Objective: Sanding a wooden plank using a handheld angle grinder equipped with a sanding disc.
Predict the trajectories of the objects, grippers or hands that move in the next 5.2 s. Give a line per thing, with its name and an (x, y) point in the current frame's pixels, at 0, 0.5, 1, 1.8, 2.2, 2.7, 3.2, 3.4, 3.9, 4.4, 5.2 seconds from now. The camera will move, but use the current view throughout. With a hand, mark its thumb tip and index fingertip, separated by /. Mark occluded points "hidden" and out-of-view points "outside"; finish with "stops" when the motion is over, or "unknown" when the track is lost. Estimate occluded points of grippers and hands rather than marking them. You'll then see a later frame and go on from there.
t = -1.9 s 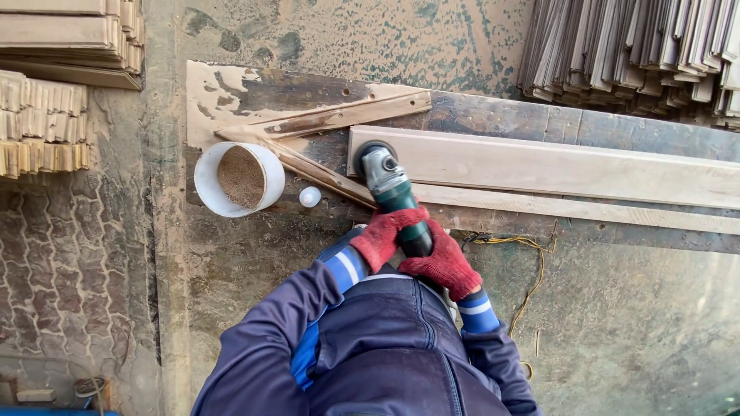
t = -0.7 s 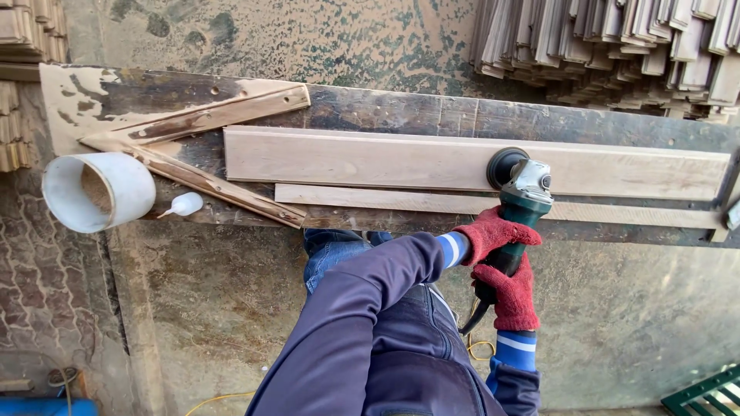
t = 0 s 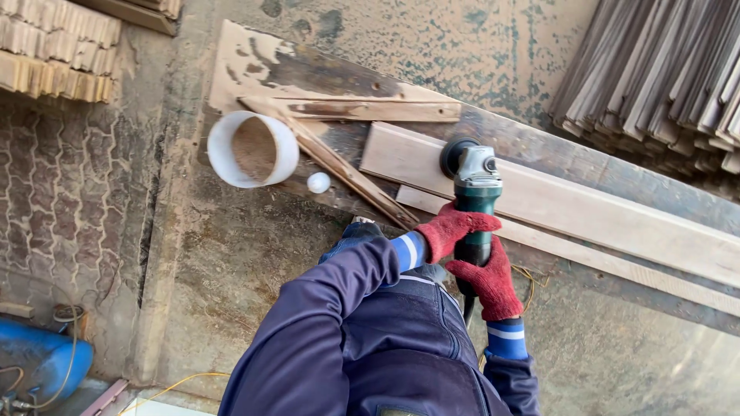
teal angle grinder with sanding disc: (475, 202) (388, 195) (506, 251) (397, 195) (527, 228) (669, 386) outside outside outside outside outside
wide pale wooden plank: (572, 208) (572, 208) (572, 208) (572, 208) (572, 208) (572, 208) (607, 195) (644, 160) outside outside (597, 199)
left hand: (497, 225)/(486, 209) (413, 211)/(407, 199) (514, 283)/(517, 266) (429, 215)/(426, 203) (552, 265)/(549, 245) (654, 403)/(656, 372) (626, 229)/(666, 169) (653, 181)/(661, 148) outside outside (573, 226)/(569, 201)
right hand: (439, 266)/(467, 246) (374, 264)/(399, 225) (467, 306)/(485, 290) (395, 265)/(418, 218) (485, 283)/(507, 258) (606, 377)/(624, 376) outside outside outside/(601, 414) (603, 412)/(611, 395) outside/(630, 392)

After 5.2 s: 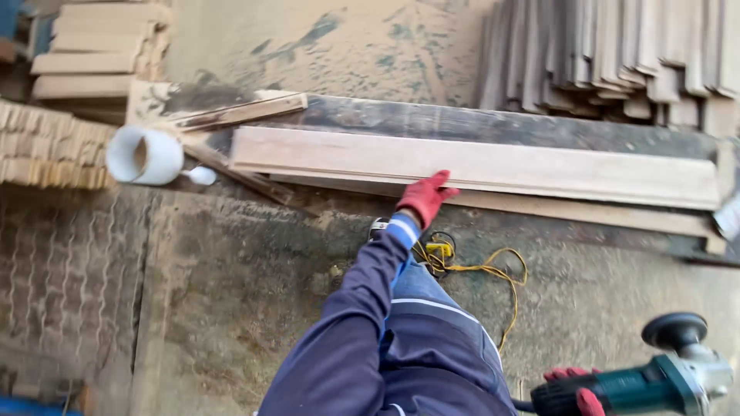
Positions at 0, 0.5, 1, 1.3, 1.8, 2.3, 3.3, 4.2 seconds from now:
teal angle grinder with sanding disc: (642, 385) (631, 366) (599, 352) (551, 304) (484, 259) (499, 339) (417, 214) (347, 166)
wide pale wooden plank: (468, 166) (472, 157) (440, 170) (437, 157) (439, 137) (431, 147) (434, 151) (469, 164)
left hand: (453, 194)/(447, 176) (441, 171)/(439, 185) (245, 173)/(244, 178) (258, 151)/(255, 158) (345, 112)/(342, 101) (455, 135)/(448, 128) (273, 158)/(272, 145) (365, 178)/(370, 173)
right hand: (580, 392)/(593, 363) (569, 373)/(578, 344) (541, 366)/(558, 344) (499, 323)/(517, 304) (436, 276)/(457, 260) (447, 345)/(465, 335) (384, 251)/(403, 228) (310, 206)/(331, 190)

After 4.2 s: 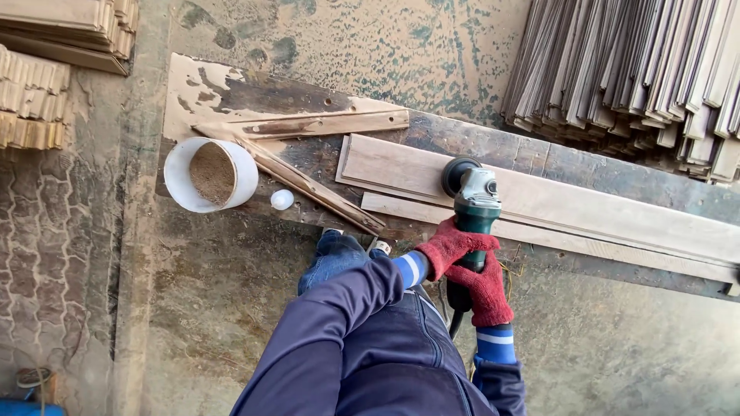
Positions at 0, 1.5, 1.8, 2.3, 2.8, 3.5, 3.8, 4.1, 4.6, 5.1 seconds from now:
teal angle grinder with sanding disc: (474, 222) (414, 216) (390, 212) (377, 195) (368, 209) (397, 197) (447, 213) (505, 229) (447, 217) (370, 215)
left hand: (493, 240)/(480, 222) (434, 227)/(428, 217) (412, 226)/(410, 216) (394, 211)/(395, 204) (386, 210)/(392, 213) (424, 208)/(414, 197) (470, 229)/(462, 215) (522, 248)/(512, 230) (469, 233)/(461, 218) (376, 239)/(384, 221)
right hand: (441, 274)/(462, 254) (384, 266)/(406, 246) (362, 266)/(383, 237) (356, 249)/(376, 223) (353, 264)/(369, 235) (375, 254)/(395, 231) (417, 263)/(439, 242) (458, 262)/(479, 253) (412, 262)/(435, 244) (353, 269)/(374, 241)

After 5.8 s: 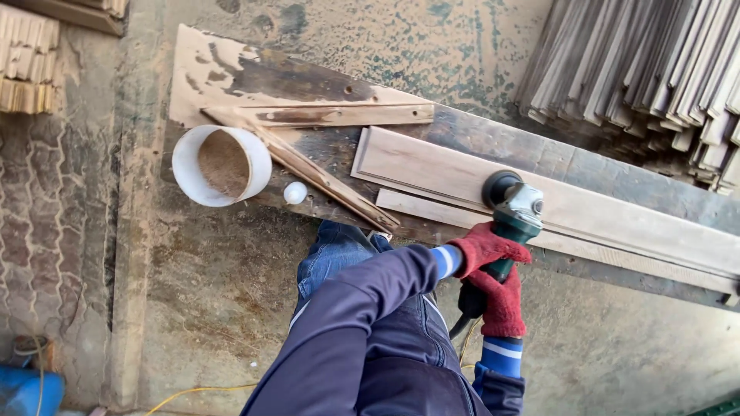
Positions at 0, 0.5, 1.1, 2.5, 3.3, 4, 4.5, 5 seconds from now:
teal angle grinder with sanding disc: (506, 235) (466, 220) (428, 214) (551, 231) (435, 201) (453, 203) (565, 242) (543, 233)
left hand: (508, 273)/(522, 251) (489, 238)/(478, 219) (452, 228)/(442, 212) (566, 250)/(550, 231) (460, 218)/(450, 202) (475, 210)/(461, 199) (589, 261)/(570, 241) (567, 251)/(548, 230)
right hand: (466, 275)/(487, 259) (433, 268)/(456, 246) (398, 267)/(421, 243) (502, 256)/(521, 249) (403, 255)/(426, 233) (428, 254)/(447, 233) (529, 281)/(547, 267) (505, 271)/(524, 257)

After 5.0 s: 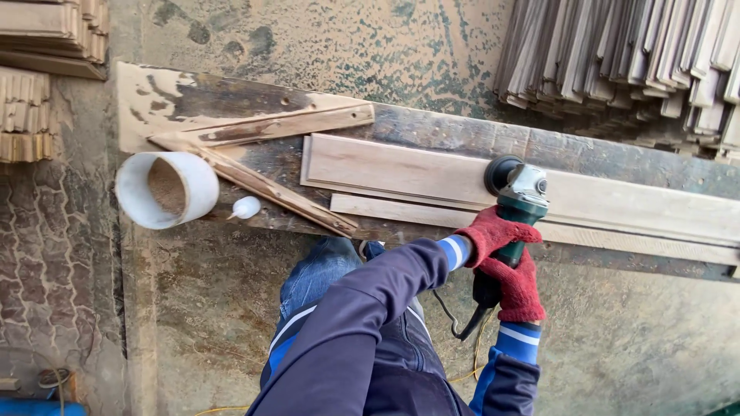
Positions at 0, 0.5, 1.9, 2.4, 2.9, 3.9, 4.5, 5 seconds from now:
teal angle grinder with sanding disc: (515, 220) (382, 198) (540, 246) (464, 236) (354, 227) (527, 227) (402, 205) (376, 198)
left hand: (540, 236)/(524, 216) (407, 209)/(400, 194) (557, 266)/(544, 244) (488, 252)/(477, 235) (373, 244)/(375, 223) (552, 244)/(536, 226) (426, 212)/(418, 205) (399, 206)/(390, 194)
right hand: (475, 264)/(497, 247) (360, 258)/(382, 233) (497, 284)/(520, 270) (433, 289)/(455, 268) (331, 286)/(354, 247) (492, 284)/(512, 258) (389, 266)/(406, 235) (366, 266)/(382, 232)

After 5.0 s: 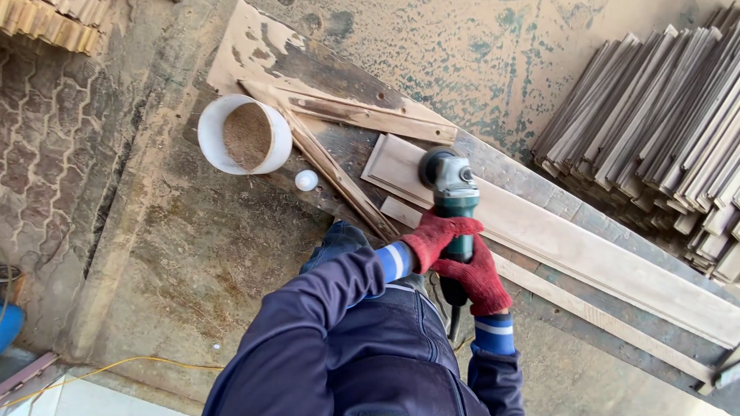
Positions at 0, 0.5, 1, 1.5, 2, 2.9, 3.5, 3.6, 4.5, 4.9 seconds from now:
teal angle grinder with sanding disc: (456, 210) (536, 261) (448, 212) (463, 221) (570, 274) (536, 276) (398, 215) (402, 218) (577, 311) (575, 307)
left hand: (478, 225)/(465, 211) (563, 282)/(543, 260) (478, 226)/(465, 213) (487, 232)/(470, 219) (596, 294)/(577, 277) (556, 301)/(547, 285) (422, 233)/(415, 215) (419, 237)/(417, 221) (597, 337)/(580, 312) (596, 331)/(580, 305)
right hand: (430, 270)/(450, 243) (492, 300)/(513, 285) (424, 270)/(443, 244) (443, 281)/(461, 255) (536, 325)/(554, 305) (505, 316)/(516, 299) (378, 271)/(402, 243) (379, 274)/(403, 245) (536, 348)/(556, 332) (537, 343)/(557, 324)

